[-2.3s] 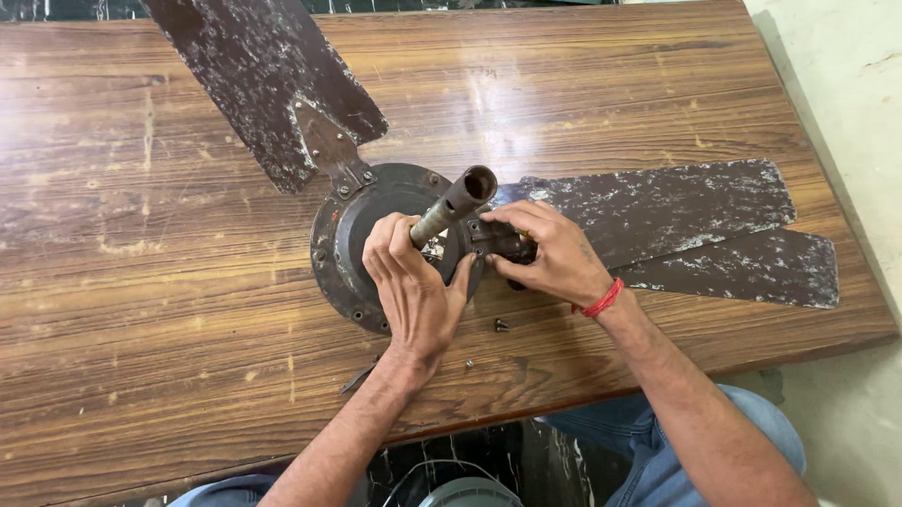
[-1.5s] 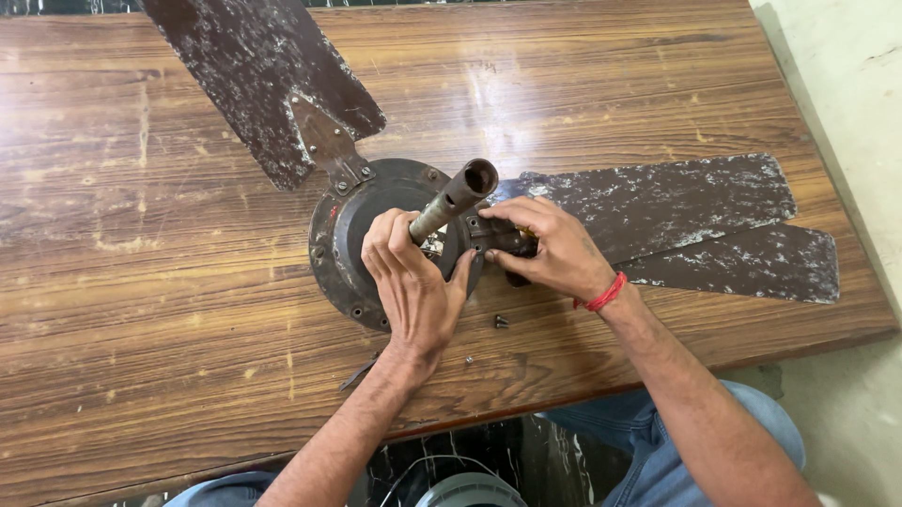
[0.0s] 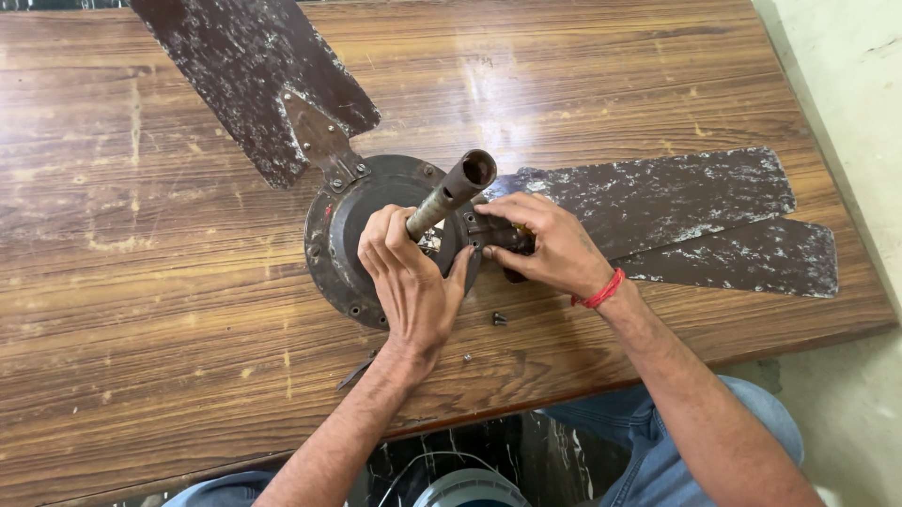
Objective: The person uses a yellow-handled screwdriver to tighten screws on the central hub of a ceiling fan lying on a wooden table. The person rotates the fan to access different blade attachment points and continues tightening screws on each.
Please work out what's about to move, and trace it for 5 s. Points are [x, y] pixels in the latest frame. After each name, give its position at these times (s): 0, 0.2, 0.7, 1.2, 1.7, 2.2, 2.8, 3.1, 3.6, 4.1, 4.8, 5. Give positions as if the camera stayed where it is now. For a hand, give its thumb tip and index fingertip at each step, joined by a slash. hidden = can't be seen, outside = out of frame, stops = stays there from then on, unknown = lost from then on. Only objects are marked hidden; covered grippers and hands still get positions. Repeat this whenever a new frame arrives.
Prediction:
yellow-handled screwdriver: [521, 231] [522, 231] [519, 286] [515, 296] [511, 306] [521, 292] [516, 226] [515, 221] [510, 224] stops
small dark metal screw: [496, 317] [496, 317] hidden hidden hidden hidden [473, 219] [471, 214] stops
right hand: [489, 255]/[476, 210] [487, 256]/[475, 210] [496, 312]/[491, 301] [500, 325]/[488, 313] [495, 325]/[492, 317] [500, 311]/[488, 302] [482, 224]/[474, 206] [483, 218]/[476, 201] [477, 223]/[472, 208] stops

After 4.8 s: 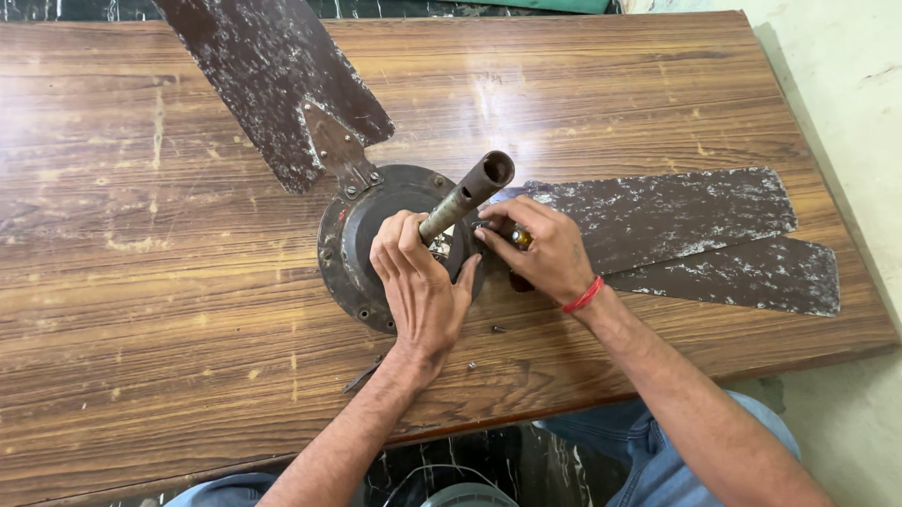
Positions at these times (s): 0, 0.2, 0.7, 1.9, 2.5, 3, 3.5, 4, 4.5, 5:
yellow-handled screwdriver: [520, 237] [520, 238] [521, 237] [535, 208] [513, 216] [513, 214] [508, 214] stops
right hand: [480, 236]/[482, 215] [483, 236]/[482, 221] [482, 237]/[486, 218] [539, 195]/[539, 180] [519, 212]/[514, 206] [523, 212]/[511, 177] [510, 213]/[525, 189] [517, 208]/[528, 192] [517, 213]/[529, 201] [520, 212]/[528, 205]

